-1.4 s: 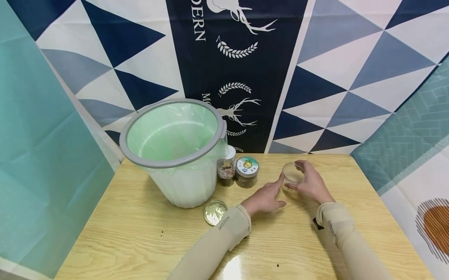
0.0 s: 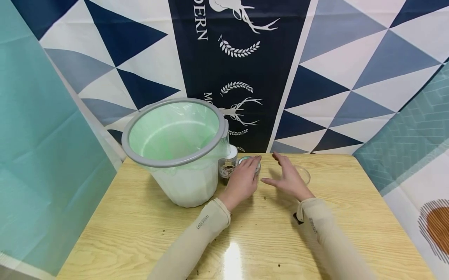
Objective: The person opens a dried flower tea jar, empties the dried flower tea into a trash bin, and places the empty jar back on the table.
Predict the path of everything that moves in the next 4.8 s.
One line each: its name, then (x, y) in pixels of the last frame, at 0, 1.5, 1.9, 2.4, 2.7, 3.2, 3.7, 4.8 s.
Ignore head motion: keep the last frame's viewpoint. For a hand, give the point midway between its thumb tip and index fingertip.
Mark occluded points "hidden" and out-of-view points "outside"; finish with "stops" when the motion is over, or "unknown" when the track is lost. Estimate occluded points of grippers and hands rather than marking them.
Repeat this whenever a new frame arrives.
clear plastic flower tea jar: (250, 174) (261, 175) (266, 178) (267, 181) (268, 182) (264, 190) (262, 189) (261, 187)
jar lid with green and white label: (249, 165) (261, 165) (265, 169) (265, 172) (261, 175) (255, 184) (254, 183) (252, 181)
left hand: (265, 165) (273, 169) (278, 167) (279, 170) (276, 173) (273, 182) (270, 180) (269, 180)
right hand: (275, 165) (266, 169) (271, 174) (269, 177) (268, 180) (263, 191) (261, 189) (264, 186)

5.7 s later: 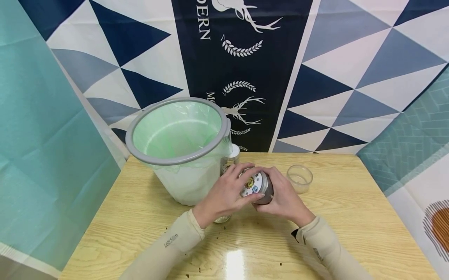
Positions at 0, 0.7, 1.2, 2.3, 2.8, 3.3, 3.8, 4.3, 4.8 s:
left hand: (269, 183) (270, 185) (269, 192) (269, 188) (269, 189) (270, 185) (269, 192) (271, 188) (267, 193)

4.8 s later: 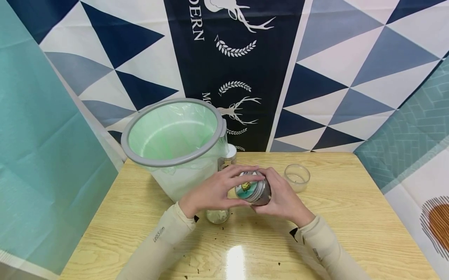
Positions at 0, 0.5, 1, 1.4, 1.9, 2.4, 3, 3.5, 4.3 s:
clear plastic flower tea jar: (259, 190) (260, 191) (260, 191) (261, 191) (262, 191) (263, 188) (263, 186) (265, 182) (268, 180)
jar lid with green and white label: (246, 186) (248, 187) (249, 187) (250, 188) (248, 187) (243, 187) (228, 196) (201, 215) (192, 224)
left hand: (264, 192) (268, 191) (270, 189) (272, 193) (270, 188) (261, 188) (241, 199) (213, 214) (200, 224)
right hand: (260, 189) (261, 191) (262, 191) (263, 191) (262, 191) (265, 189) (265, 187) (266, 183) (270, 181)

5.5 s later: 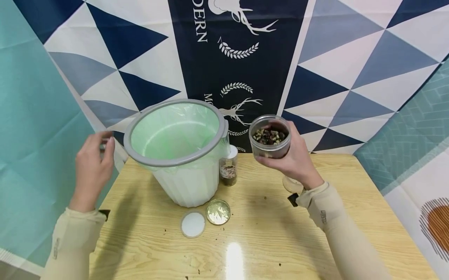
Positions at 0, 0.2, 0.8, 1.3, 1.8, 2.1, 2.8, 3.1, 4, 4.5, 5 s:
clear plastic flower tea jar: (270, 138) (264, 133) (230, 95) (206, 93) (201, 94) (199, 94) (201, 94) (200, 93) (196, 93) (194, 92) (192, 92)
left hand: (123, 137) (134, 121) (145, 119) (146, 123) stops
right hand: (271, 140) (264, 136) (234, 99) (215, 97) (210, 96) (208, 94) (208, 91) (209, 87) (203, 78) (201, 76) (199, 76)

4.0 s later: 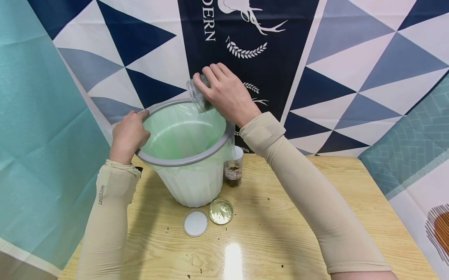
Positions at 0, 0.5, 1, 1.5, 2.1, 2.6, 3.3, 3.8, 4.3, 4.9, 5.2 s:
clear plastic flower tea jar: (203, 92) (201, 91) (199, 91) (200, 91) (198, 90) (196, 88) (197, 89) (199, 88) (198, 85) (193, 86) (192, 87)
right hand: (211, 77) (209, 75) (207, 75) (208, 74) (207, 74) (205, 74) (205, 73) (209, 73) (207, 69) (200, 73) (199, 75)

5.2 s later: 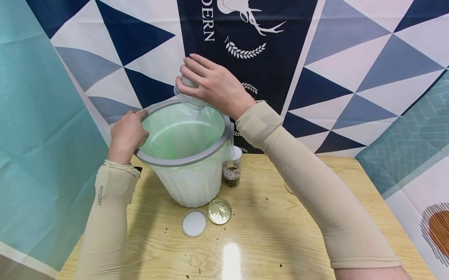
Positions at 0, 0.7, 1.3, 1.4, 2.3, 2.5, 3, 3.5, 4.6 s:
clear plastic flower tea jar: (192, 87) (193, 89) (196, 91) (198, 92) (216, 99) (222, 100) (246, 111) (270, 135) (269, 183)
left hand: (150, 121) (151, 121) (151, 121) (151, 120) (209, 123) (222, 129) (251, 142) (279, 163) (279, 202)
right hand: (198, 75) (200, 75) (203, 77) (205, 77) (226, 93) (231, 98) (254, 111) (278, 134) (277, 182)

